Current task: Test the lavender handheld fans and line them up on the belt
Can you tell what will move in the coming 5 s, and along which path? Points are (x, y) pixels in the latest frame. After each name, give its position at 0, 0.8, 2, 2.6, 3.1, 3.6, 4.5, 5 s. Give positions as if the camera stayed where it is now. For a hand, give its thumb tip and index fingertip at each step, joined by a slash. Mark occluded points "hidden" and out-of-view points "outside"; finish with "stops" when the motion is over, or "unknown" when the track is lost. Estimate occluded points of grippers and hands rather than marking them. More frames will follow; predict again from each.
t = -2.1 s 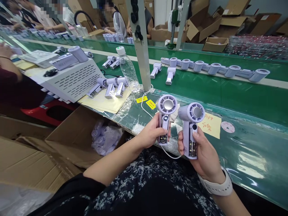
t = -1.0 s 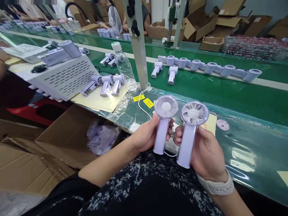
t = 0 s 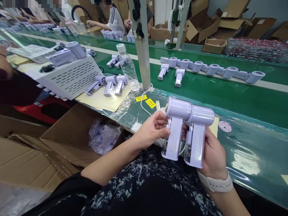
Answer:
lavender handheld fan: (175, 126) (168, 143) (163, 128) (171, 132) (172, 132) (152, 139) (135, 135) (139, 136)
lavender handheld fan: (198, 132) (206, 162) (240, 155) (208, 143) (207, 145) hidden hidden hidden
clear plastic bottle: (129, 68) (129, 68) (129, 68) (129, 68) (129, 68) (129, 68) (174, 122) (174, 155)
left hand: (173, 132)/(166, 123) (169, 145)/(173, 137) (173, 131)/(160, 103) (182, 145)/(172, 115) (182, 146)/(174, 116) (157, 148)/(156, 121) (140, 137)/(142, 120) (146, 134)/(144, 121)
right hand: (200, 124)/(193, 119) (188, 165)/(212, 134) (209, 165)/(222, 134) (194, 149)/(208, 128) (192, 148)/(206, 127) (200, 133)/(201, 114) (176, 91)/(162, 104) (175, 127)/(162, 136)

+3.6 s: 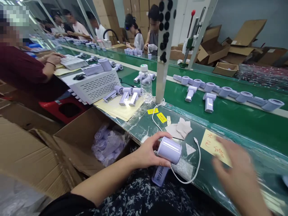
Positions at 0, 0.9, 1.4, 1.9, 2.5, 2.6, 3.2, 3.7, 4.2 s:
lavender handheld fan: (166, 158) (152, 151) (150, 151) (156, 154) (159, 152) (159, 150) (169, 156) (169, 157) (172, 149)
clear plastic bottle: (146, 85) (193, 145) (191, 182) (161, 122) (146, 91) stops
small white wiping cloth: (183, 128) (183, 128) (183, 128) (183, 128) (183, 128) (183, 128) (167, 136) (167, 140) (186, 143)
left hand: (172, 170)/(170, 138) (152, 153)/(153, 134) (158, 150)/(155, 135) (150, 151)/(152, 135) (154, 151)/(152, 141) (156, 148)/(155, 136) (177, 164)/(165, 146) (177, 163)/(165, 145) (175, 170)/(160, 140)
right hand: (216, 159)/(218, 139) (196, 113)/(177, 122) (190, 149)/(175, 155) unknown

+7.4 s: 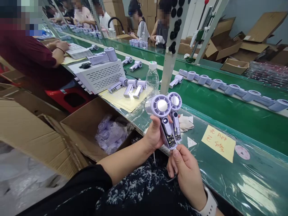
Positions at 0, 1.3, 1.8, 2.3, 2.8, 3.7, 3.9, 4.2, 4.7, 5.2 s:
lavender handheld fan: (164, 118) hidden (182, 126) (183, 129) (179, 128) (180, 129) (182, 131) (181, 134) (185, 139) (186, 141)
lavender handheld fan: (175, 113) (194, 118) (217, 140) (204, 139) (207, 140) (206, 142) (206, 142) (206, 147) (209, 149) (210, 154)
white charging cable: (170, 179) (183, 165) stops
right hand: (173, 146)/(172, 159) (189, 143)/(190, 128) (207, 151)/(205, 141) (197, 147)/(196, 138) (199, 149)/(198, 140) (201, 147)/(196, 141) (202, 147)/(196, 142) (213, 146)/(194, 143) (215, 147)/(200, 139) (216, 149)/(203, 147)

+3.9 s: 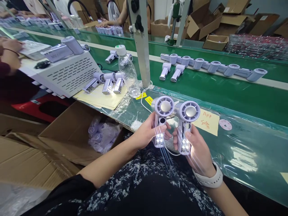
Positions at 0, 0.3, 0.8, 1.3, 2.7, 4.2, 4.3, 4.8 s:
lavender handheld fan: (162, 118) (161, 122) (165, 126) (167, 127) (169, 128) (143, 119) (148, 110) (166, 137)
lavender handheld fan: (187, 124) (187, 130) (190, 130) (191, 135) (191, 136) hidden (243, 133) (206, 159)
left hand: (169, 127)/(163, 119) (160, 119)/(160, 118) (172, 136)/(170, 124) (165, 129)/(167, 123) (169, 129)/(162, 123) (145, 89)/(137, 72) (155, 99)/(143, 81) (181, 142)/(171, 113)
right hand: (184, 129)/(179, 126) (194, 126)/(177, 128) (196, 127)/(182, 122) (198, 129)/(185, 130) (195, 130)/(183, 127) unknown

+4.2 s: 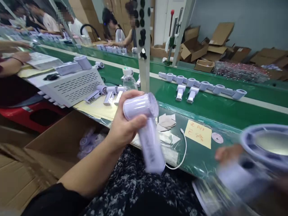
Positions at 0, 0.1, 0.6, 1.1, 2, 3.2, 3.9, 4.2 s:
lavender handheld fan: (146, 126) (151, 118) (165, 143) (158, 137) (159, 134) (170, 142) (173, 144) (171, 142)
lavender handheld fan: hidden (228, 139) (199, 163) (238, 141) hidden hidden hidden hidden
lavender handheld fan: (180, 92) (180, 92) (180, 92) (180, 92) hidden (162, 121) stops
lavender handheld fan: (193, 94) (193, 94) (193, 94) (193, 94) hidden (178, 110) stops
left hand: (150, 102)/(142, 87) (157, 110)/(146, 94) (178, 147)/(169, 122) (167, 129)/(160, 119) (161, 128)/(158, 117) (104, 102)/(99, 104) (172, 134)/(167, 135) (170, 133)/(163, 136)

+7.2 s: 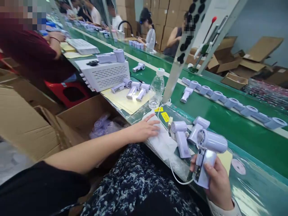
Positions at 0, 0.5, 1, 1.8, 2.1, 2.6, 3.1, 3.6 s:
lavender handheld fan: (208, 155) (209, 156) (199, 155) (163, 142) (169, 143) (166, 145) hidden hidden
lavender handheld fan: (198, 128) (198, 128) (198, 128) (198, 128) (198, 128) (198, 128) (201, 126) (194, 132)
translucent white plastic bag: (161, 137) (152, 125) (151, 125) (146, 120) (158, 122) (160, 138) (115, 136) (115, 136)
left hand: (153, 131)/(157, 136) (167, 144)/(169, 142) (167, 134)/(162, 138) (157, 128)/(162, 121) (166, 145)/(181, 146) (164, 128)/(168, 103) (127, 106)/(124, 96) (183, 133)/(187, 133)
right hand: (203, 161)/(199, 158) (206, 158)/(202, 158) (191, 161)/(196, 154) (166, 153)/(167, 140) (167, 151)/(165, 147) (178, 176)/(166, 149) (181, 139)/(187, 137) (175, 156)/(182, 140)

